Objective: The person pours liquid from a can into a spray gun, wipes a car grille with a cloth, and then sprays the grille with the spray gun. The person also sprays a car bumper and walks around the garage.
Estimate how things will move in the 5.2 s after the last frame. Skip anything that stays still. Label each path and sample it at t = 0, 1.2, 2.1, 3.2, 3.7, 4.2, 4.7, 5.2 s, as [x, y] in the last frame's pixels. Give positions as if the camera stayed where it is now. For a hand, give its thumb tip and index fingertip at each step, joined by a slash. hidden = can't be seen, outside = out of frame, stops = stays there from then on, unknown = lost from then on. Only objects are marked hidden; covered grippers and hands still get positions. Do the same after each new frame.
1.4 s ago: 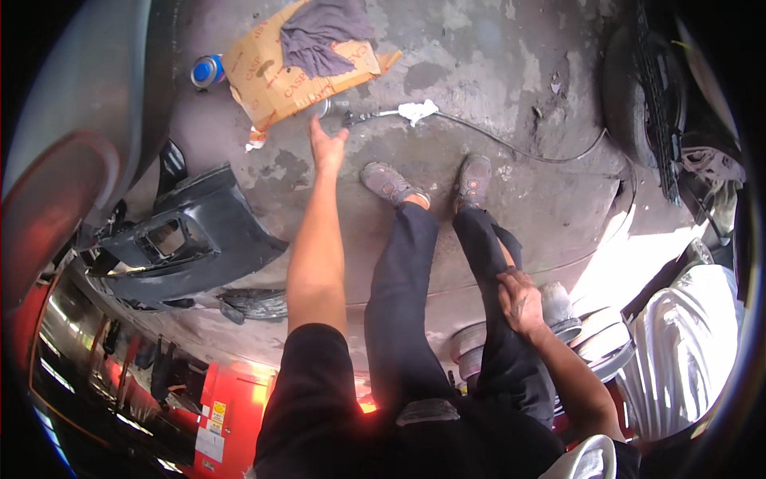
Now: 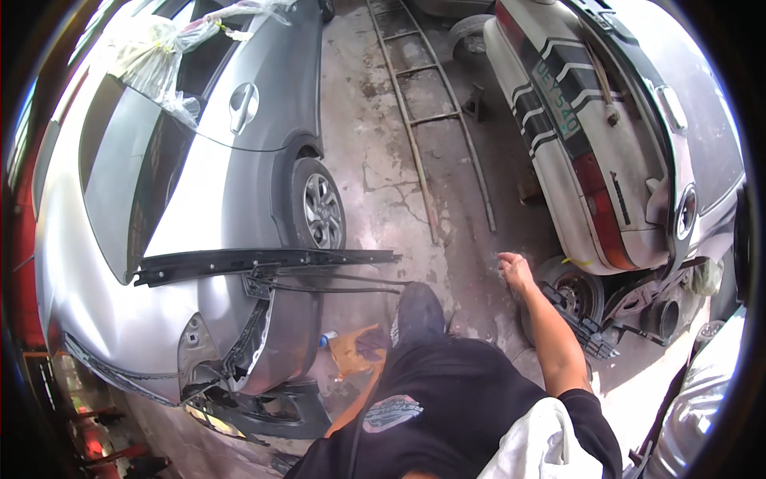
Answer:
left hand: [385, 365]/[387, 364] [362, 100]/[364, 101] outside outside outside outside outside outside
right hand: [502, 265]/[498, 258] [454, 37]/[450, 39] [412, 0]/[410, 4] outside outside outside outside outside

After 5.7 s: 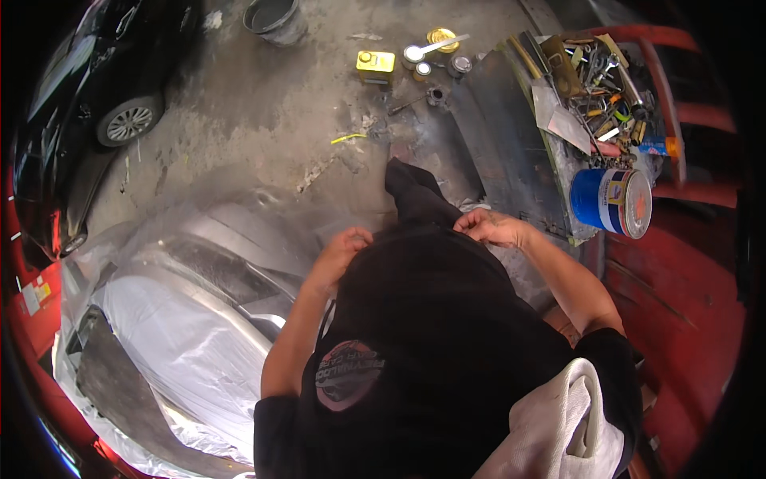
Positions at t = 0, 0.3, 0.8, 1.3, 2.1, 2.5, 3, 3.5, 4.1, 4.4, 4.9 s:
left hand: [371, 248]/[371, 241] [341, 174]/[347, 185] [307, 98]/[309, 85] [220, 69]/[226, 61] [194, 62]/[211, 61] [210, 35]/[224, 41] outside outside outside outside/[303, 1] outside
right hand: [461, 241]/[457, 243] [446, 175]/[445, 178] [409, 113]/[410, 116] [292, 78]/[298, 84] [326, 89]/[325, 92] [307, 79]/[309, 79] [254, 33]/[262, 38] [211, 29]/[217, 34] [238, 85]/[244, 82] [249, 98]/[263, 91] [270, 79]/[281, 78]

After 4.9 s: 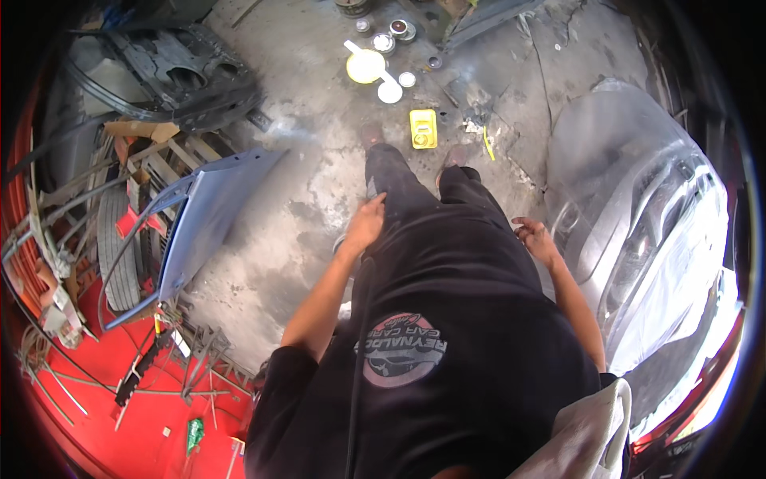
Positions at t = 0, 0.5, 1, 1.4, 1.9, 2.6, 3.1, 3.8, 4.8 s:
yellow rectangular metal can: [423, 128] [423, 128] [423, 128] [423, 128] [423, 128] [423, 128] [422, 127] [464, 169] [612, 191]
long screwdriver with dark handle: [451, 98] [451, 98] [451, 98] [454, 96] [454, 132] [420, 131] [404, 129] [467, 176] [630, 140]
left hand: [379, 206]/[381, 193] [338, 191]/[339, 185] [368, 194]/[360, 176] [359, 182]/[356, 171] [366, 185]/[365, 179] [369, 197]/[368, 193] [369, 195]/[369, 192] [377, 208]/[375, 203] [480, 111]/[477, 112]
right hand: [523, 235]/[513, 224] [470, 221]/[468, 206] [453, 175]/[450, 165] [458, 105]/[462, 99] [449, 143]/[452, 143] [431, 146]/[427, 136] [429, 141]/[427, 137] [461, 187]/[467, 180] [613, 202]/[610, 210]

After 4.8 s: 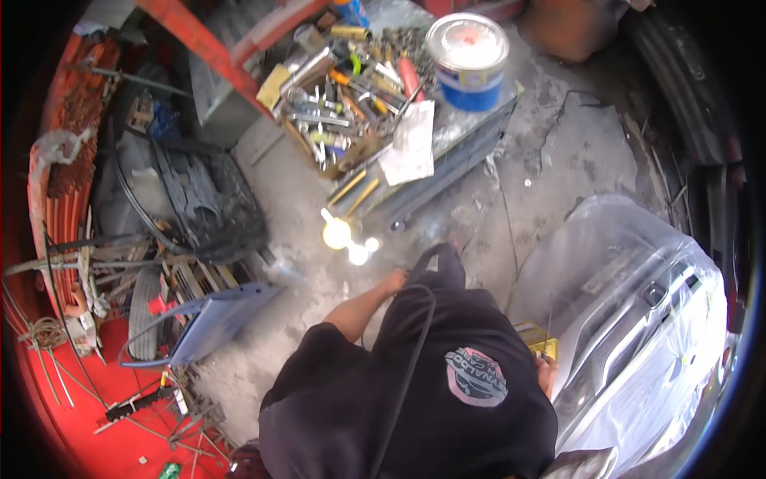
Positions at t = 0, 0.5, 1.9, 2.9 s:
yellow rectangular metal can: [537, 345] [619, 256] [728, 216] [730, 319]
long screwdriver with dark handle: [569, 286] [651, 245] hidden hidden
left hand: [409, 282]/[409, 282] [523, 180]/[523, 181] [682, 146]/[680, 151] [722, 261]/[719, 263]
right hand: [540, 354]/[537, 362] [627, 265]/[623, 271] [731, 219]/[728, 220] unknown

